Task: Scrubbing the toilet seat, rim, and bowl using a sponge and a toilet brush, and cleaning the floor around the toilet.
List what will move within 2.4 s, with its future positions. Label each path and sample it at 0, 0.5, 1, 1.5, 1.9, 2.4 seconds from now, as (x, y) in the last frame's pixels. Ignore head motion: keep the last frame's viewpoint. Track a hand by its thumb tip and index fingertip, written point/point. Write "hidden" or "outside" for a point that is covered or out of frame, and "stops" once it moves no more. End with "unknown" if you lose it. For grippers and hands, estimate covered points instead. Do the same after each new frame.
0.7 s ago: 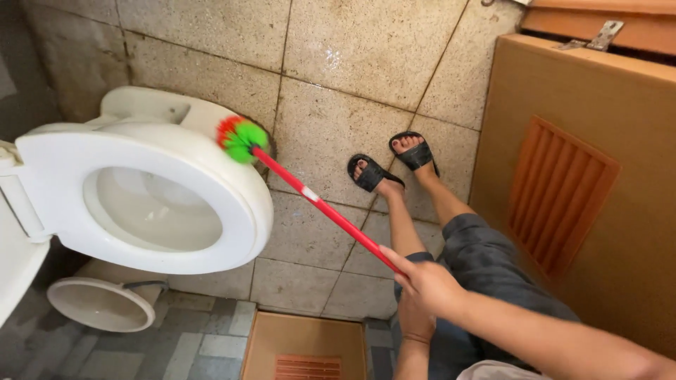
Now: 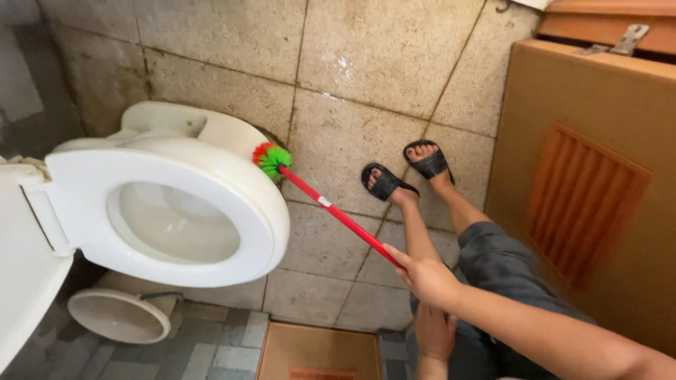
red-handled toilet brush with green bristles: (331, 208) (246, 146) (207, 122) (296, 166) (323, 205) (327, 187)
left hand: (455, 311)/(440, 298) (426, 307)/(416, 293) (414, 303)/(401, 290) (441, 311)/(428, 295) (444, 315)/(443, 301) (457, 308)/(450, 294)
right hand: (400, 270)/(387, 242) (327, 186)/(293, 166) (281, 151)/(256, 136) (349, 218)/(340, 192) (371, 249)/(362, 229) (377, 227)/(368, 207)

